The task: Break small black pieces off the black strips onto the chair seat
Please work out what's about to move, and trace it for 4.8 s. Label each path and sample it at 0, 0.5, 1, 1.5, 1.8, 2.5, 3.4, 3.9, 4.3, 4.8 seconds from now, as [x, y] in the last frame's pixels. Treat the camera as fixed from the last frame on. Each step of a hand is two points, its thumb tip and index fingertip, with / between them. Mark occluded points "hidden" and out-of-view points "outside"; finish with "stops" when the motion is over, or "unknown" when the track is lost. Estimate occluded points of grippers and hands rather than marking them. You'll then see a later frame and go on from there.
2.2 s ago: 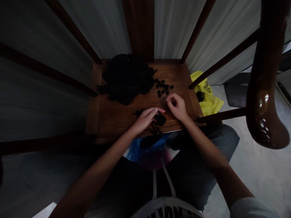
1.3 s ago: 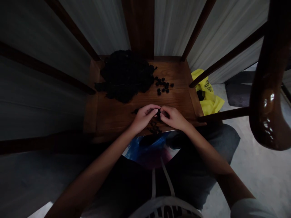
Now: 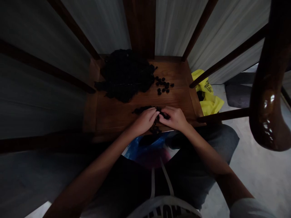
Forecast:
left hand: [159, 112]/[156, 119] [159, 116]/[157, 121] [156, 109]/[157, 114] [160, 112]/[160, 116] [160, 113]/[159, 118] [164, 112]/[160, 119] [158, 106]/[159, 111] [159, 108]/[158, 107] [163, 114]/[158, 107] [160, 113]/[159, 105]
right hand: [160, 115]/[161, 115] [161, 118]/[161, 119] [161, 114]/[160, 110] [162, 116]/[161, 113] [158, 118]/[160, 118] [165, 115]/[171, 118] [167, 96]/[166, 94] [161, 115]/[165, 119] [160, 118]/[165, 120] [160, 117]/[163, 119]

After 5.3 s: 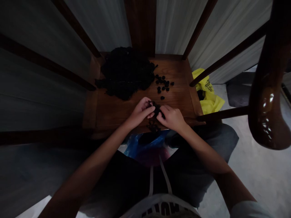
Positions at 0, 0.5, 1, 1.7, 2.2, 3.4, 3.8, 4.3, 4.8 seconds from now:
black strip of small pieces: [155, 114] [154, 115] [157, 118] [155, 120] [155, 119] [153, 119] [153, 116] stops
small round black piece: hidden hidden hidden hidden hidden [162, 107] [164, 101] [167, 100] [167, 100]
left hand: [157, 109]/[152, 106] [159, 114]/[152, 122] [159, 115]/[152, 119] [160, 114]/[158, 118] [160, 117]/[158, 121] [155, 112]/[156, 116] [154, 108]/[155, 105] unknown
right hand: [159, 113]/[160, 114] [158, 115]/[160, 117] [162, 115]/[162, 118] [159, 113]/[160, 117] [162, 116]/[162, 119] [163, 107]/[161, 108] [161, 103]/[159, 100] [169, 101]/[166, 101] [157, 115]/[158, 117]

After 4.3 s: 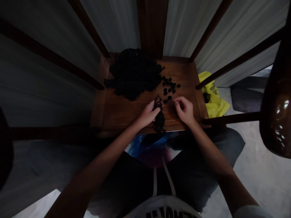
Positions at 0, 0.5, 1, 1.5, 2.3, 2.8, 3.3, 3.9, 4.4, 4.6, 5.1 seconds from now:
black strip of small pieces: [160, 116] [160, 115] [161, 116] [159, 118] [160, 119] [162, 119] [161, 118] [160, 119] [162, 122] stops
right hand: [175, 103]/[172, 102] [163, 116]/[165, 118] [162, 118]/[165, 120] [163, 116]/[164, 117] [164, 116]/[166, 119] [167, 115]/[166, 119] [166, 117]/[166, 121] [164, 116]/[166, 121] [167, 116]/[169, 121] [167, 117]/[169, 120] [168, 116]/[170, 120]

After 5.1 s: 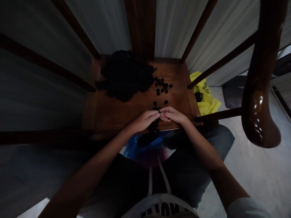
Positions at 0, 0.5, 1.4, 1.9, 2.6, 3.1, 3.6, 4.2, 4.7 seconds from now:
small round black piece: hidden [161, 110] [160, 96] stops
left hand: [160, 115]/[156, 122] [153, 109]/[152, 116] [155, 111]/[155, 110] [156, 113]/[157, 111] [153, 115]/[158, 108] [155, 113]/[159, 108] [156, 113]/[154, 115] [157, 116]/[156, 118] [158, 119]/[157, 121]
right hand: [160, 115]/[163, 119] [162, 110]/[160, 112] [162, 110]/[161, 109] [156, 116]/[158, 117] [156, 116]/[157, 117] [156, 115]/[159, 117] [156, 115]/[160, 117] [157, 118]/[162, 120] [158, 118]/[163, 121]

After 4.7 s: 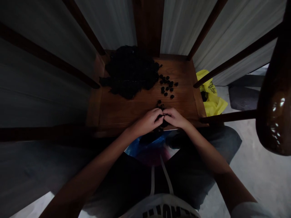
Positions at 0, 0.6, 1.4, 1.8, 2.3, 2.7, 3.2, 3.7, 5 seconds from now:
left hand: [163, 118]/[161, 120] [161, 115]/[158, 119] [159, 116]/[157, 122] [159, 114]/[155, 121] [157, 112]/[159, 112] [166, 121]/[164, 108] [163, 120]/[159, 119] [165, 119]/[164, 123] [163, 110]/[164, 116]
right hand: [163, 117]/[167, 120] [160, 117]/[162, 118] [165, 114]/[160, 116] [163, 113]/[161, 114] [162, 113]/[162, 117] [160, 115]/[163, 120] [161, 117]/[167, 120] [164, 117]/[169, 121] [171, 100]/[171, 100]

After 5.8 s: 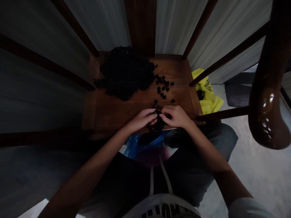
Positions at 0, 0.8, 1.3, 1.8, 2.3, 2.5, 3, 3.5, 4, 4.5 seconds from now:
left hand: [159, 116]/[161, 117] [158, 114]/[158, 118] [156, 113]/[154, 119] [156, 118]/[154, 121] [155, 119]/[152, 123] [156, 120]/[151, 125] [155, 118]/[151, 123] [155, 119]/[151, 123] [155, 119]/[153, 123] [155, 119]/[157, 122]
right hand: [161, 116]/[164, 118] [158, 117]/[160, 116] [157, 115]/[156, 113] [158, 118]/[161, 119] [158, 119]/[158, 119] stops

